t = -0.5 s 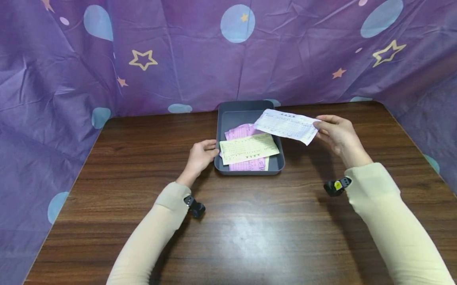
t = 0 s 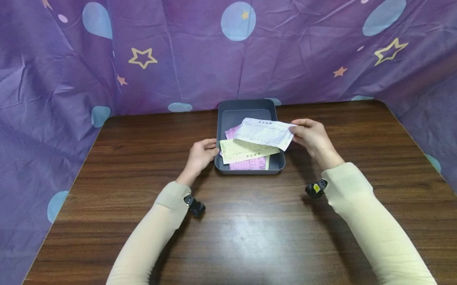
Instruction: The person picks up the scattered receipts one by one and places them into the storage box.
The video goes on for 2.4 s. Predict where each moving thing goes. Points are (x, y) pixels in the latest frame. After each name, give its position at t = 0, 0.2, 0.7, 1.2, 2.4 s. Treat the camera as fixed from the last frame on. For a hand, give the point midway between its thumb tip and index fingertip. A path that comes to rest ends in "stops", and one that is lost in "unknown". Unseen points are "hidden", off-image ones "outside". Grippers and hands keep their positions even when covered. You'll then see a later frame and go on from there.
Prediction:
white paper receipt: (264, 133) (259, 136) (249, 142) (247, 144) (248, 148)
right hand: (295, 126) (288, 129) (279, 134) (276, 137) unknown

